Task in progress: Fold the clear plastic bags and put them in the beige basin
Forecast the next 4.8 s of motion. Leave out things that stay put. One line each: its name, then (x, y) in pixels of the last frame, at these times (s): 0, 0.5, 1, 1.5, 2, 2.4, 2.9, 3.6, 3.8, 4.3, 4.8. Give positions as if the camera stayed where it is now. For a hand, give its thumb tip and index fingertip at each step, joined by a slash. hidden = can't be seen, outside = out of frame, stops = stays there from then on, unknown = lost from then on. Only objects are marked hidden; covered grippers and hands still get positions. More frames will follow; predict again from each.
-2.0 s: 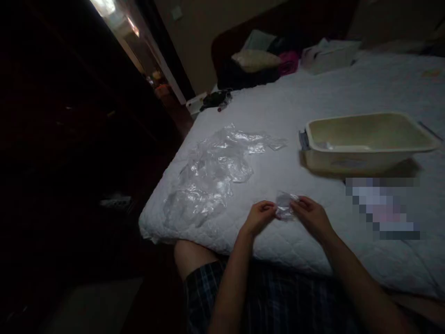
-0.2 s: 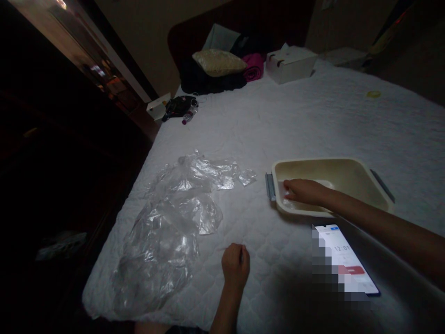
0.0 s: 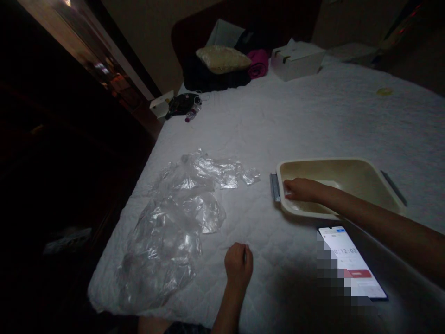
clear plastic bag: hidden hidden hidden hidden (208, 218) (208, 263) (234, 263) (235, 265) (241, 281) (249, 291) (253, 283)
left hand: (246, 248)/(249, 254) (246, 248)/(249, 253) (246, 248)/(249, 254) (241, 250)/(242, 247) (220, 226)/(222, 225) (192, 255)/(204, 254) (231, 273)/(230, 264) (207, 257)/(221, 259) (197, 261)/(218, 253) (228, 285)/(231, 270) (217, 272)/(233, 275)
right hand: (288, 196)/(287, 191) (291, 188)/(292, 193) (279, 209)/(269, 200) (253, 242)/(249, 227) (254, 241)/(251, 227) (256, 244)/(254, 233) (237, 269)/(238, 246) (246, 269)/(254, 263) (248, 276)/(254, 274) (258, 264)/(269, 264) (270, 246)/(273, 239)

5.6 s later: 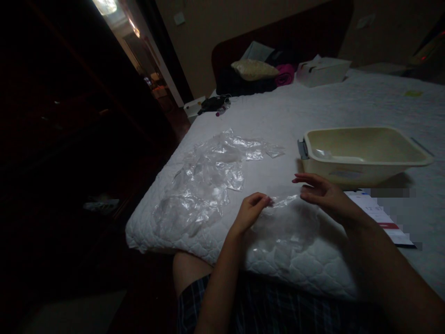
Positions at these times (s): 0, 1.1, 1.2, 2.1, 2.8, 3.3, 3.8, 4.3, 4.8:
clear plastic bag: (284, 222) (307, 214) (308, 220) (281, 204) (284, 209) (282, 210) (286, 208) (279, 210) (279, 210)
left hand: (270, 196)/(271, 202) (271, 185)/(264, 188) (267, 184)/(262, 188) (268, 224)/(267, 206) (268, 216)/(267, 198) (269, 217)/(267, 198) (268, 216)/(266, 197) (259, 217)/(256, 201) (252, 225)/(258, 217)
right hand: (298, 194)/(296, 175) (317, 169)/(313, 165) (306, 170)/(301, 167) (288, 220)/(281, 200) (294, 207)/(285, 198) (272, 209)/(267, 191) (306, 195)/(300, 179) (289, 225)/(283, 208) (299, 214)/(294, 202)

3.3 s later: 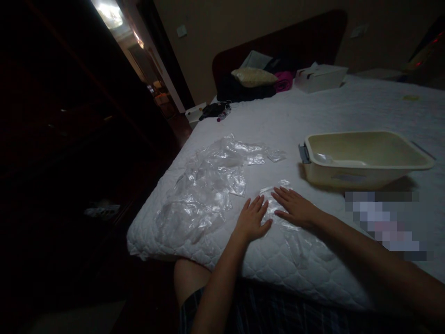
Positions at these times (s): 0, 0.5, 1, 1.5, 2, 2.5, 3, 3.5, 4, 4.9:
clear plastic bag: (285, 215) (289, 213) (282, 215) (282, 215) (284, 211) (282, 213) (282, 209) (280, 209) (281, 206) (279, 214)
left hand: (271, 222)/(269, 203) (271, 221)/(268, 202) (262, 222)/(259, 205) (255, 231)/(261, 222) (255, 227)/(260, 217) (257, 225)/(260, 221) (257, 220)/(258, 216) (260, 218)/(260, 211) (259, 219)/(261, 214) (262, 225)/(266, 221)
right hand: (274, 214)/(270, 195) (309, 199)/(302, 184) (292, 231)/(286, 213) (303, 219)/(297, 207) (276, 231)/(264, 226) (269, 233)/(265, 230) (269, 219)/(268, 219) (274, 217)/(275, 214) (274, 221)/(269, 220) (285, 220)/(279, 215)

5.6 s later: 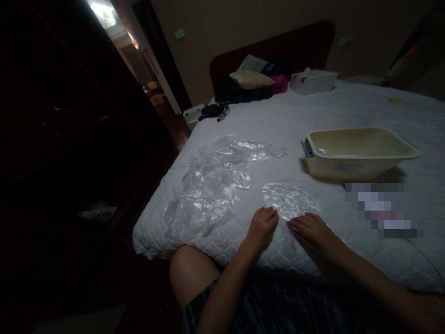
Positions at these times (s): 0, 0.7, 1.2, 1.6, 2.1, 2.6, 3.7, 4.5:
right hand: (296, 230)/(287, 225) (292, 217)/(293, 216) (291, 240)/(286, 225) (295, 241)/(287, 235) (299, 216)/(298, 209) (300, 204)/(304, 201) (291, 208)/(288, 209) (288, 243)/(284, 241)

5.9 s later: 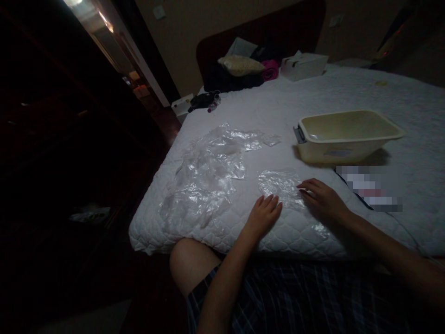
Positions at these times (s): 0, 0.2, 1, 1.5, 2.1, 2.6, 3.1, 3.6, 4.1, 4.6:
clear plastic bag: (286, 193) (284, 192) (283, 194) (284, 195) (282, 191) (279, 191) (277, 189) (278, 191) (281, 192) (279, 195)
left hand: (277, 212)/(281, 205) (277, 212)/(281, 205) (285, 216)/(290, 209) (286, 218)/(291, 211) (286, 219)/(291, 213) (287, 220)/(292, 214) (287, 220)/(293, 213) (283, 217)/(287, 212) (246, 194)/(250, 191) (257, 186)/(256, 190)
right hand: (301, 192)/(295, 189) (295, 196)/(288, 194) (298, 197)/(292, 194) (317, 223)/(303, 218) (307, 214)/(302, 210) (297, 203)/(296, 198) (298, 205)/(289, 201) (294, 201)/(288, 201) (301, 179)/(300, 180) (292, 183)/(291, 182)

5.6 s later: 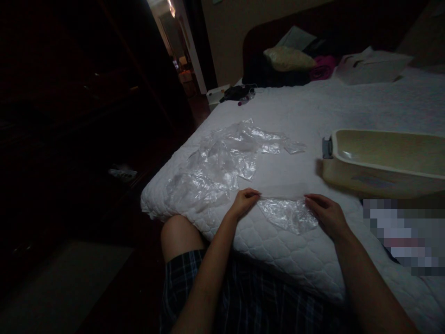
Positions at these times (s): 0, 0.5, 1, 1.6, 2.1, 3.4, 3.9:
clear plastic bag: (286, 206) (286, 210) (281, 210) (286, 210) (283, 205) (286, 212) (285, 216)
left hand: (262, 197)/(260, 195) (258, 196)/(261, 194) (269, 203)/(270, 201) (260, 196)/(256, 208) (267, 199)/(260, 199) (267, 203)/(261, 204) (261, 210)/(262, 207)
right hand: (304, 200)/(304, 197) (307, 200)/(306, 197) (298, 211)/(291, 208) (314, 209)/(313, 212) (301, 204)/(301, 203) (304, 210)/(306, 210) (311, 215)/(307, 209)

